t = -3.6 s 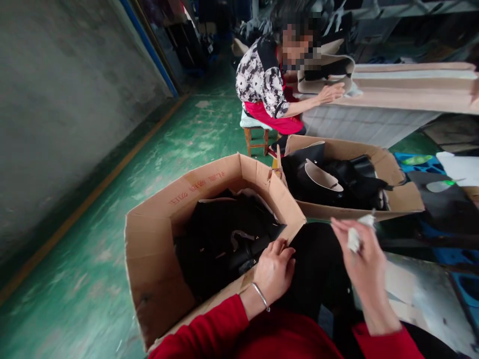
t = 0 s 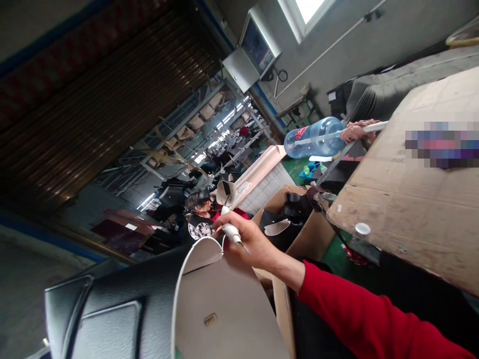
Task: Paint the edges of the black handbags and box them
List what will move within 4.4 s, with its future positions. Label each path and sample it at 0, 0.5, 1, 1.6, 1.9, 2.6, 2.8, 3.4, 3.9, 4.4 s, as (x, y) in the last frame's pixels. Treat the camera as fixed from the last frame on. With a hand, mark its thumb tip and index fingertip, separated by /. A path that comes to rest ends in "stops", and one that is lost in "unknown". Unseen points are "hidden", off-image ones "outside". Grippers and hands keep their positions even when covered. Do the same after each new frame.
black handbag with beige lining: (172, 311) (299, 353) (283, 319) (300, 314) (311, 324) (337, 337) (340, 340) (340, 341) (337, 336) (342, 327)
white edge paint applicator tube: (232, 232) (325, 274) (338, 280) (350, 271) (348, 268) (357, 269) (353, 271) (351, 267) (346, 265) (361, 269)
right hand: (218, 249)/(215, 233) (323, 291)/(306, 278) (319, 280)/(323, 276) (329, 268)/(335, 265) (328, 263)/(336, 263) (336, 263)/(344, 265) (333, 268)/(339, 262) (327, 268)/(339, 261) (322, 264)/(336, 261) (345, 261)/(342, 255)

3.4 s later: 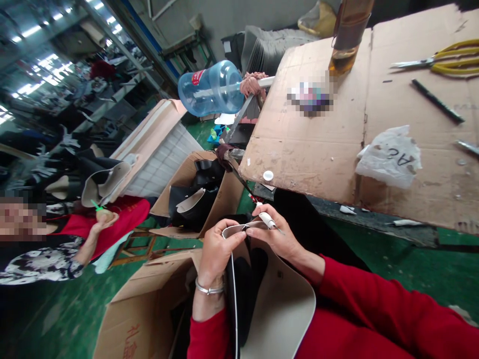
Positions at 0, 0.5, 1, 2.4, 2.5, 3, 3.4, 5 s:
black handbag with beige lining: (268, 297) (265, 295) (268, 281) (279, 238) (279, 238) (278, 241) (277, 250) (260, 253)
white edge paint applicator tube: (266, 219) (263, 220) (273, 217) (300, 174) (301, 172) (311, 161) (293, 182) (304, 175)
left hand: (245, 233)/(240, 229) (250, 235)/(244, 226) (246, 227)/(245, 224) (267, 204)/(267, 204) (266, 203)/(266, 204) (267, 209)/(268, 208) (266, 215)/(267, 212) (238, 225)/(241, 223)
right hand: (247, 232)/(256, 219) (243, 230)/(254, 219) (261, 216)/(257, 211) (283, 176)/(283, 175) (284, 174)/(283, 174) (293, 163)/(292, 169) (277, 184)/(285, 195) (287, 178)/(285, 176)

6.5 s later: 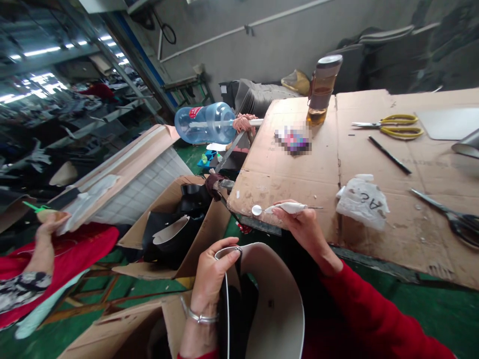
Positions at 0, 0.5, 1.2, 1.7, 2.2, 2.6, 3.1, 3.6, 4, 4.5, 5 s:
black handbag with beige lining: (262, 302) (260, 313) (258, 322) (255, 329) (247, 346) (244, 355) outside outside (114, 350) (119, 355) outside
white edge paint applicator tube: (288, 207) (275, 224) (260, 227) (245, 224) (245, 265) (245, 270) (248, 270) (284, 249) (265, 259) (202, 259) (193, 300)
left hand: (241, 251)/(237, 241) (235, 254)/(232, 244) (235, 260)/(231, 248) (229, 263)/(224, 253) (216, 274)/(210, 268) (214, 283)/(210, 270) (218, 289)/(214, 272) (74, 318)/(60, 313) outside outside outside
right hand: (275, 210)/(273, 212) (262, 227)/(262, 237) (246, 235)/(252, 246) (230, 231)/(240, 241) (231, 277)/(228, 263) (228, 279)/(228, 270) (231, 277)/(231, 269) (260, 246)/(261, 239) (243, 269)/(246, 253) (185, 282)/(185, 269) (198, 304)/(181, 313)

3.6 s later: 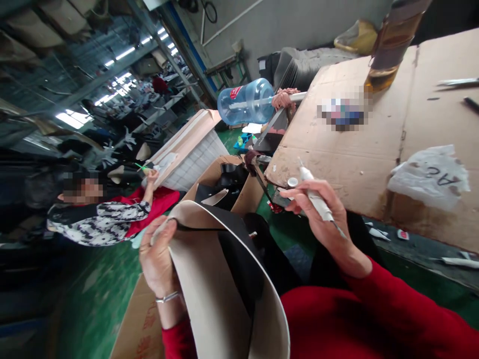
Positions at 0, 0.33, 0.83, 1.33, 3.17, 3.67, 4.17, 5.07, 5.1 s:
black handbag with beige lining: (228, 284) (193, 246) (196, 249) (204, 266) (213, 243) (257, 249) (243, 253) (267, 279) (268, 279)
white edge paint applicator tube: (317, 200) (298, 210) (244, 206) (238, 234) (288, 203) (284, 215) (266, 226) (267, 221) (267, 221)
left hand: (176, 220)/(166, 218) (133, 273)/(109, 281) (140, 270)/(120, 281) (141, 277)/(132, 283) (163, 246)/(149, 263) unknown
right hand: (295, 196)/(296, 192) (278, 214)/(281, 204) (233, 218)/(232, 210) (241, 237)/(229, 239) (271, 211)/(277, 193) (266, 224)/(272, 224) (249, 233)/(256, 232) (254, 227)/(257, 223) (254, 227)/(257, 224)

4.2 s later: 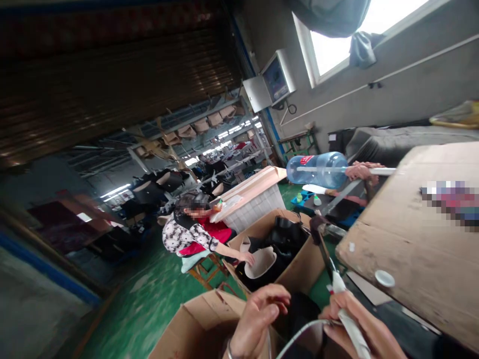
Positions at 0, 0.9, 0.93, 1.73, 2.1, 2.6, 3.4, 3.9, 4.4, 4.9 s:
black handbag with beige lining: (314, 344) outside outside outside outside outside outside outside outside outside
white edge paint applicator tube: (350, 321) (350, 315) (350, 315) (419, 317) outside (455, 290) (466, 290) (456, 295) (459, 296) (455, 292)
left hand: (277, 308)/(289, 302) (338, 338)/(333, 303) (340, 336)/(337, 308) (342, 310)/(339, 312) (371, 304)/(371, 311) (386, 306)/(386, 309) (397, 311)/(398, 311) (405, 319)/(406, 319) (410, 325)/(412, 330) (382, 300)/(379, 298)
right hand: (325, 317)/(333, 323) (329, 312)/(334, 310) (329, 313)/(334, 311) (383, 303)/(375, 278) (434, 278)/(431, 282) (417, 279)/(412, 279) (435, 283)/(429, 296) (430, 292)/(428, 309) (434, 295)/(435, 314) (416, 282)/(412, 279)

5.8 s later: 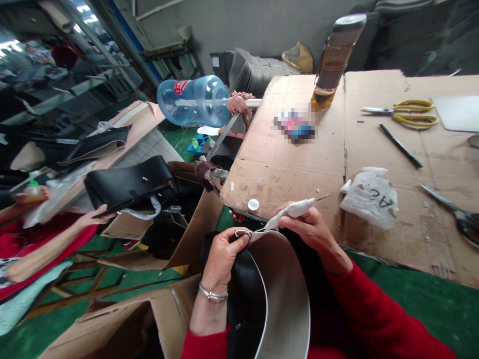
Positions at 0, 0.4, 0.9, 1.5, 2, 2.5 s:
black handbag with beige lining: (266, 296) (271, 298) (276, 300) (271, 308) (268, 316) outside
white edge paint applicator tube: (293, 210) (290, 212) (289, 211) (311, 203) (310, 200) (314, 205)
left hand: (252, 236)/(250, 232) (257, 236)/(254, 232) (260, 237)/(258, 235) (247, 242)/(245, 239) (248, 250)/(247, 242) (161, 275)/(157, 271)
right hand: (279, 221)/(275, 222) (276, 225)/(273, 228) (278, 223)/(275, 228) (297, 204)/(289, 199) stops

